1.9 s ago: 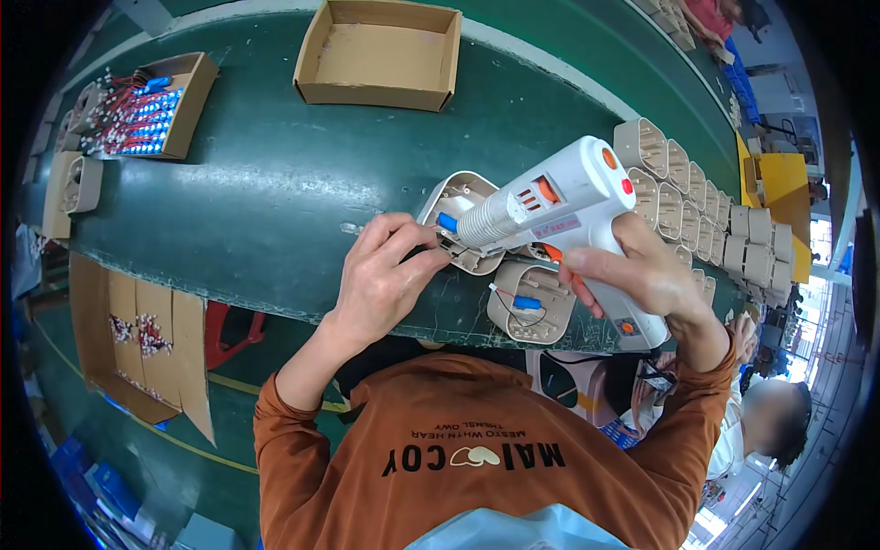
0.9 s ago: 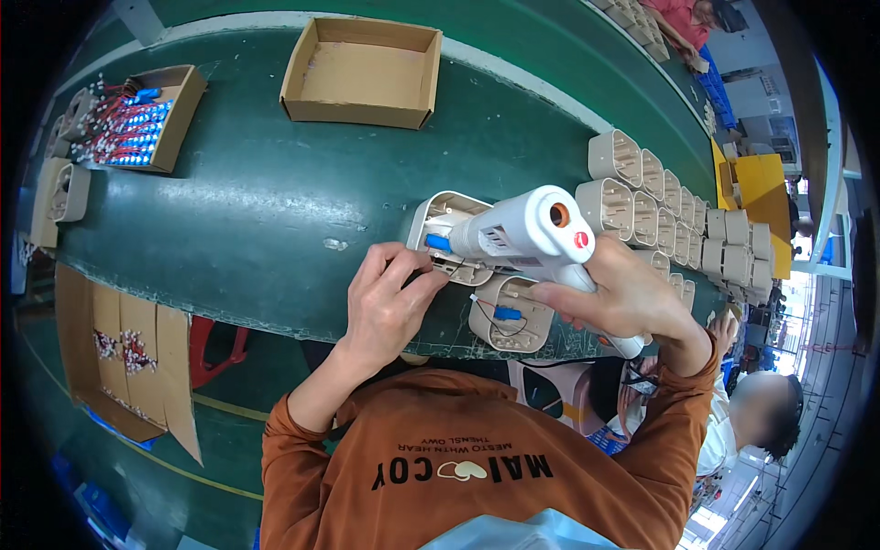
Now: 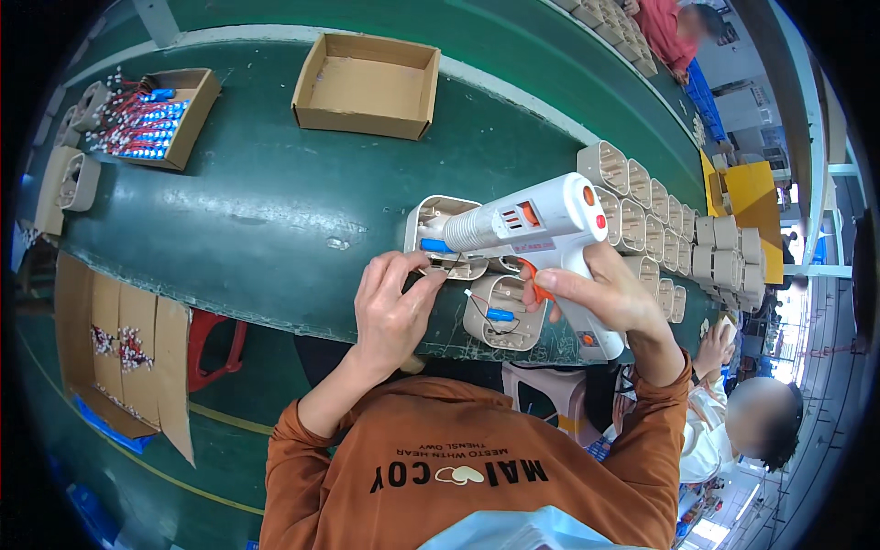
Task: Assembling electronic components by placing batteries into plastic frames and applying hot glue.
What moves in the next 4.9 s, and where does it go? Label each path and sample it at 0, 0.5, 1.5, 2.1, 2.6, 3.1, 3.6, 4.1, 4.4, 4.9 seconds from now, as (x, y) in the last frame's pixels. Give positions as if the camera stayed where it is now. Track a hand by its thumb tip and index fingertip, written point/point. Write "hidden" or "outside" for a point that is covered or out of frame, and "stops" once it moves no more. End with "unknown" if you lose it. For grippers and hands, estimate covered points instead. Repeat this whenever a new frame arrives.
white hot glue gun: (543, 224) (598, 231) (592, 110) (601, 93) (586, 77) (584, 84) (478, 171) (491, 233) (491, 244) (541, 223)
translucent glue stick: hidden hidden hidden hidden hidden hidden (704, 271) (659, 332) (617, 322) (706, 324)
left hand: (432, 287)/(438, 273) (496, 354)/(503, 326) (615, 314)/(598, 256) (641, 284)/(617, 230) (638, 269)/(610, 199) (622, 283)/(602, 227) (547, 344)/(524, 298) (485, 357)/(459, 290) (473, 360)/(450, 292) (540, 362)/(519, 293)
right hand: (542, 272)/(532, 283) (593, 280)/(535, 249) unknown

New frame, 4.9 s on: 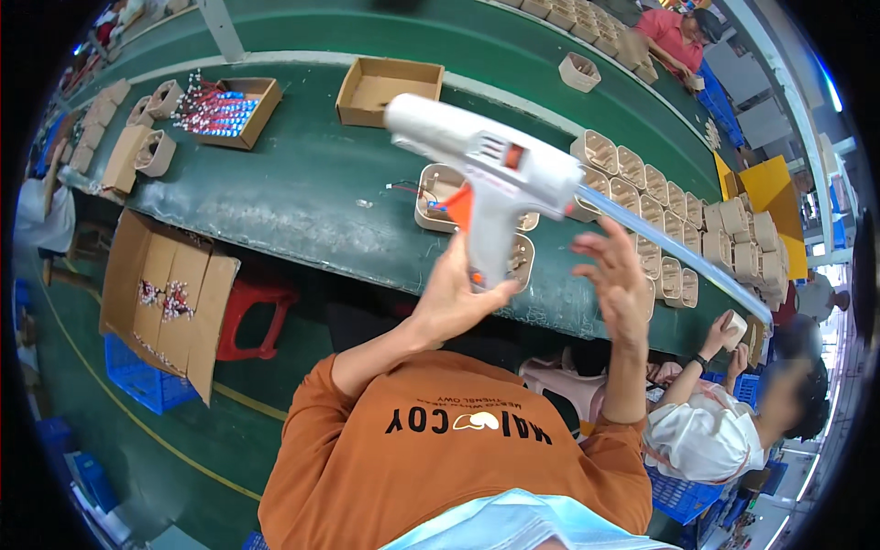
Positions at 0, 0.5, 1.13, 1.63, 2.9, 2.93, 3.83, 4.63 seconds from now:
white hot glue gun: (502, 168) (573, 179) (513, 156) (492, 177) (608, 220) (608, 219) (618, 235) (624, 268)
translucent glue stick: (674, 249) (708, 245) (597, 64) (590, 87) (681, 229) (682, 228) (713, 256) (710, 304)
bunch of blue wired batteries: hidden hidden hidden hidden (238, 114) (238, 114) (266, 49) (325, 156)
left hand: (513, 285)/(493, 227) (525, 295)/(527, 253) (430, 240)/(433, 228) (430, 242)/(436, 230) (235, 105)/(245, 99) (237, 104)/(246, 97) (245, 40)/(263, 31) (270, 189)/(297, 173)
right hand: (613, 290)/(606, 219) (547, 239)/(528, 198) (523, 194)/(519, 206) (497, 213)/(507, 205) (616, 258)/(589, 243) (616, 258)/(589, 243) (622, 276)/(594, 259) (624, 314)/(593, 288)

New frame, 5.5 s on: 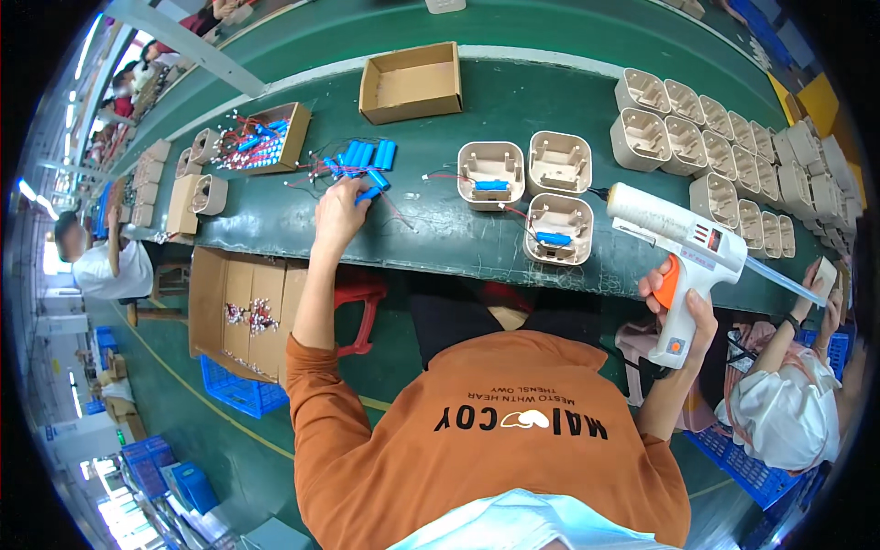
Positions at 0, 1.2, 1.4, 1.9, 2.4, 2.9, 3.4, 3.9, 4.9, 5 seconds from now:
white hot glue gun: (692, 241) (654, 171) (654, 174) (669, 186) (667, 188) (659, 226) (697, 216) (708, 212) (613, 120) (609, 117)
translucent glue stick: (785, 282) (760, 153) (756, 149) (763, 168) (760, 194) (770, 236) (786, 260) (784, 253) (639, 41) (634, 40)
blue battery with wires: (367, 195) (423, 234) (423, 234) (429, 239) (394, 224) (521, 191) (546, 164) (555, 184) stops
left hand: (365, 199)/(362, 192) (391, 241)/(369, 225) (407, 230)/(397, 192) (427, 250)/(416, 227) (396, 223)/(389, 213) (513, 208)/(509, 185) (528, 168)/(533, 157) (532, 176)/(533, 180) (536, 216)/(548, 198) (536, 216)/(548, 198)
right hand: (698, 294)/(665, 264) (663, 206)/(638, 203) (664, 205)/(640, 204) (680, 214)/(656, 210) (680, 222)/(641, 218) (666, 272)/(632, 234) (702, 255)/(667, 229) (713, 246)/(680, 224) (620, 139)/(625, 164) (616, 138)/(624, 164)

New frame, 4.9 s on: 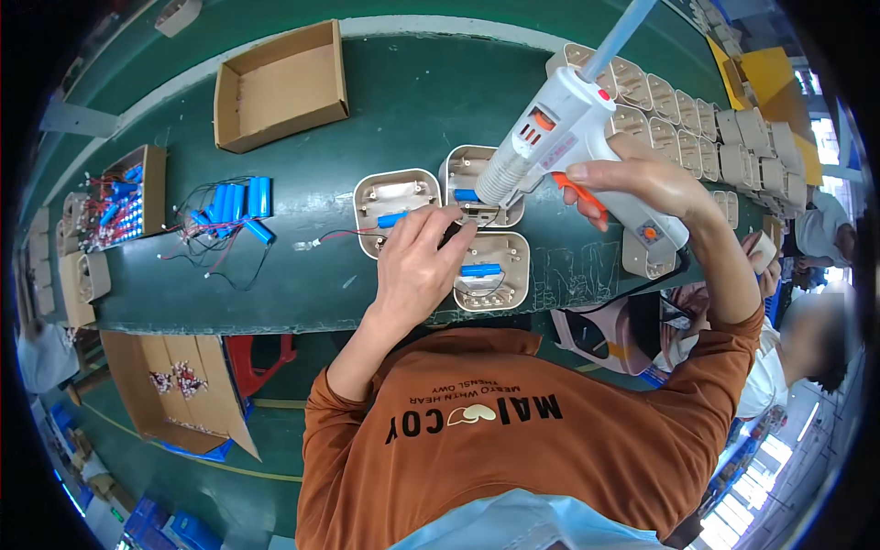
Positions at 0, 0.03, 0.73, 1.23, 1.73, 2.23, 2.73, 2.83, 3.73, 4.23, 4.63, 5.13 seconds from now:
white hot glue gun: (564, 137) (559, 133) (609, 137) (685, 206) (702, 203) (725, 203) (770, 322) (770, 337) (776, 323) stops
translucent glue stick: (619, 36) (612, 34) (731, 60) (796, 223) (790, 237) (796, 256) (783, 406) (780, 419) (791, 408) (793, 401) stops
group of three beige plastic frames: (458, 223) (458, 223) (458, 223) (465, 224) outside outside (659, 19) stops
group of four beige plastic frames: hidden hidden (676, 230) (676, 230) (676, 230) (676, 230) (676, 230) (676, 230) (676, 230) (676, 230) (661, 218) (623, 259)
left hand: (456, 245)/(470, 226) (456, 245)/(470, 226) (459, 240)/(460, 219) (451, 229)/(448, 219) outside outside (603, 175)/(613, 169) (622, 217)/(630, 211) (661, 265)/(670, 252) (658, 262)/(662, 246) (648, 234)/(647, 204) (602, 267)/(611, 245)
right hand: (576, 172)/(574, 192) (571, 171)/(572, 192) (641, 176)/(599, 186) (704, 257)/(660, 220) (715, 248)/(677, 211) (727, 243)/(695, 207) (755, 359)/(739, 302) (754, 372)/(740, 316) (763, 358)/(748, 310) (765, 358)/(750, 307) (759, 359)/(747, 312) (759, 360)/(741, 307)

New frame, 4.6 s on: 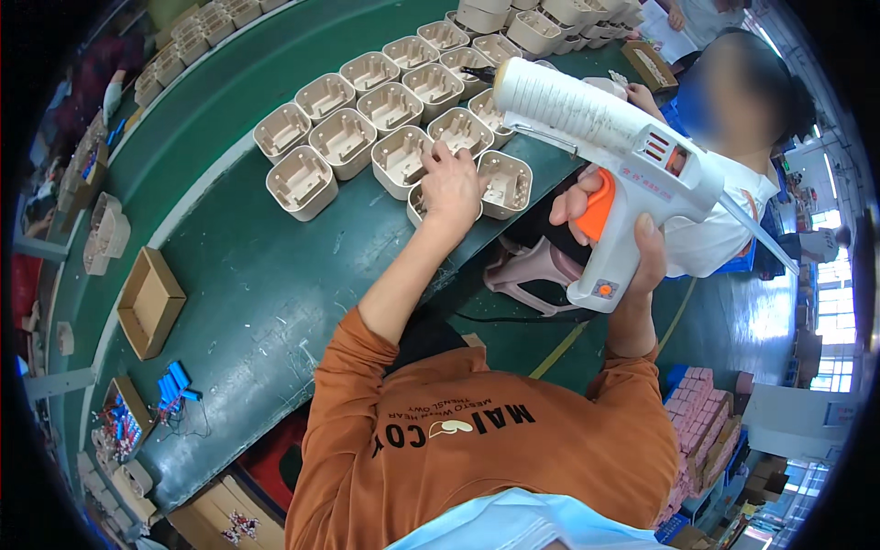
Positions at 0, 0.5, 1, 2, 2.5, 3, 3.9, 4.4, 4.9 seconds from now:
white hot glue gun: (635, 148) (620, 156) (447, 287) (365, 484) (313, 353) (287, 315) (339, 316) (344, 303) (299, 291)
translucent glue stick: (759, 234) (755, 238) (773, 410) hidden (556, 456) (431, 233) (525, 229) (468, 256) (369, 241)
group of four beige plastic frames: (451, 168) (406, 251) (252, 374) (272, 357) (297, 356) (260, 357) stops
bunch of blue wired batteries: (175, 386) (175, 386) (175, 386) (175, 386) (175, 386) (175, 386) (175, 386) (179, 376) (160, 438)
left hand: (482, 183)/(458, 159) (429, 262)/(417, 238) (281, 368)/(253, 351) (304, 368)/(254, 343) (315, 387)/(274, 367) (170, 389)/(151, 377) (92, 395)/(89, 389) (170, 390)/(167, 390) (119, 375)/(116, 368)
right hand: (651, 220)/(585, 179) (642, 227)/(563, 183) (531, 413)/(406, 317) outside/(362, 434) (418, 425)/(326, 355) (337, 359)/(294, 345) (374, 368)/(329, 357) (387, 349)/(337, 335) (357, 326)/(320, 321)

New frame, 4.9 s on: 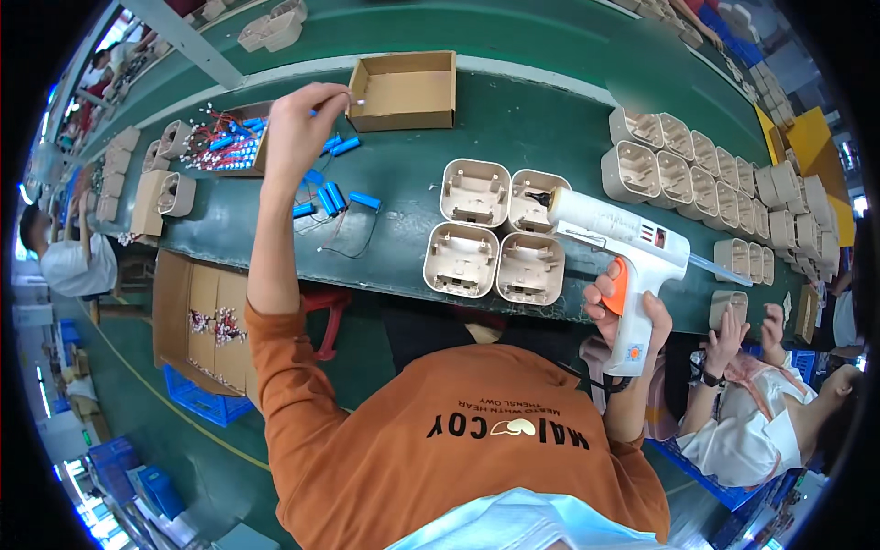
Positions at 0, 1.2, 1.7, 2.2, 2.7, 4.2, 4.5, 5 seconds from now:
white hot glue gun: (633, 241) (647, 238) (660, 243) (652, 276) (599, 276) (574, 276) (580, 278) (567, 272)
translucent glue stick: (720, 271) (734, 264) (746, 276) (746, 308) (724, 283) (729, 298) (721, 278) (711, 254)
blue battery with wires: hidden (508, 59) (506, 74) (437, 110) (389, 235) (545, 179) (380, 213) (414, 242)
left hand: (337, 96)/(339, 89) (478, 43)/(472, 28) (502, 80)/(488, 68) (444, 124)/(429, 113) (387, 253)/(383, 230) (538, 208)/(543, 179) (379, 230)/(381, 211) (406, 262)/(408, 236)
right hand: (657, 300)/(613, 269) (661, 291)/(624, 264) (669, 292)/(635, 267) (661, 330)/(624, 302) (613, 324)/(584, 290) (569, 333)/(549, 296) (587, 327)/(561, 303) (576, 317)/(556, 296)

